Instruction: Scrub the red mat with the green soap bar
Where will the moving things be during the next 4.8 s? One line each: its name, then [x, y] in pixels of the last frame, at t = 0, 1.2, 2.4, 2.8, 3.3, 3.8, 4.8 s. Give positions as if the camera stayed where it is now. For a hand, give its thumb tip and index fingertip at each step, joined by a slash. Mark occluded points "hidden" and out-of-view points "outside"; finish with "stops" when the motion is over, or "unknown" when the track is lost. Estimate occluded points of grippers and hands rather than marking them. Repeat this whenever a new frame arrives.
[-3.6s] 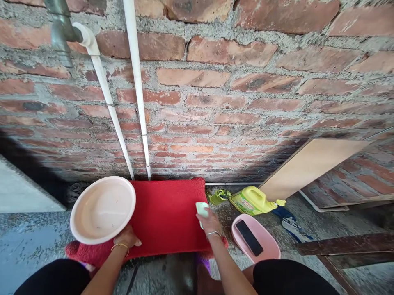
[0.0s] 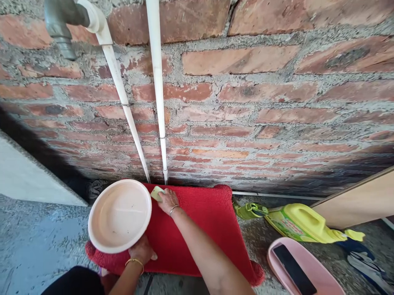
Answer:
pale green soap bar: [158, 194] [211, 188] [161, 202] [176, 200] [199, 208] [193, 214] [186, 227]
right hand: [169, 193]/[172, 190] [207, 189]/[211, 188] [159, 210]/[163, 201] [172, 206]/[176, 200] [192, 210]/[198, 206] [189, 220]/[193, 212] [185, 238]/[187, 226]

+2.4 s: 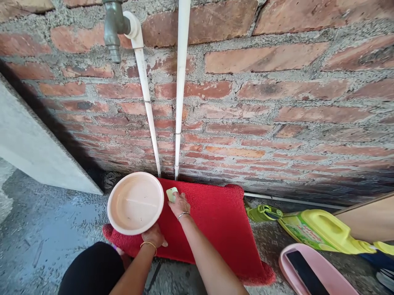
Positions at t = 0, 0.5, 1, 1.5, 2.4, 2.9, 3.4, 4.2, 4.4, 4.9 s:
pale green soap bar: [173, 195] [188, 195] [210, 204] [204, 209] [196, 221] [224, 230] [233, 238] [213, 225] [210, 222] [195, 219]
right hand: [171, 202]/[174, 195] [183, 200]/[187, 195] [203, 205]/[209, 202] [200, 215]/[204, 208] [195, 230]/[198, 220] [208, 236]/[212, 230] [227, 243]/[231, 236] [212, 234]/[215, 224] [211, 233]/[212, 222] [194, 230]/[196, 220]

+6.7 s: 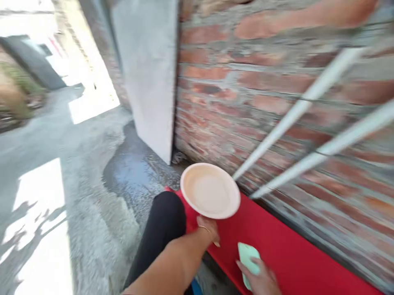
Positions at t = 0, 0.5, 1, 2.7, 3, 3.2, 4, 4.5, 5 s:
pale green soap bar: [249, 261] [252, 264] [256, 268] outside [266, 284] [257, 277] outside outside outside

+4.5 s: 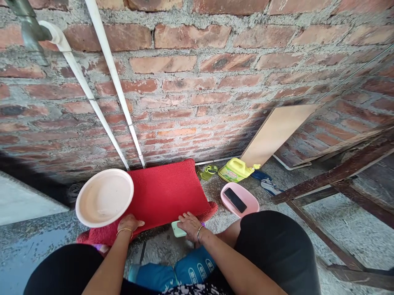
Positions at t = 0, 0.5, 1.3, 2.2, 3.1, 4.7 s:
pale green soap bar: [179, 229] [185, 206] [158, 191] [177, 188] [163, 192] [179, 189]
right hand: [188, 234]/[178, 227] [189, 217]/[185, 207] [157, 198]/[160, 191] [175, 194]/[177, 187] [162, 199]/[164, 192] [177, 195]/[180, 190]

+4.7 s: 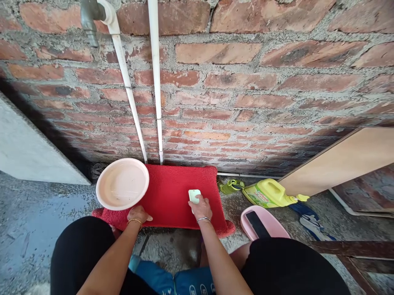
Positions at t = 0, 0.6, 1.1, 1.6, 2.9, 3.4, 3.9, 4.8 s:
pale green soap bar: [195, 197] [189, 196] [185, 194] [203, 197] [176, 197] [194, 195] [185, 192] [190, 187]
right hand: [191, 202]/[195, 197] [185, 202]/[189, 196] [182, 200]/[185, 195] [197, 199]/[203, 197] [174, 204]/[177, 197] [188, 198]/[193, 195] [186, 195]/[191, 193] [186, 191]/[190, 187]

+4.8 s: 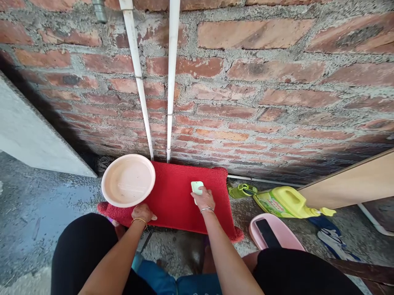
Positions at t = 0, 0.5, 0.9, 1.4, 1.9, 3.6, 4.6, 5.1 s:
pale green soap bar: [198, 188] [182, 185] [199, 184] [169, 194] [196, 199] hidden [194, 175] [184, 171]
right hand: [193, 193]/[197, 189] [179, 191]/[183, 185] [194, 188]/[199, 184] [167, 201]/[170, 194] [191, 203]/[195, 198] unknown

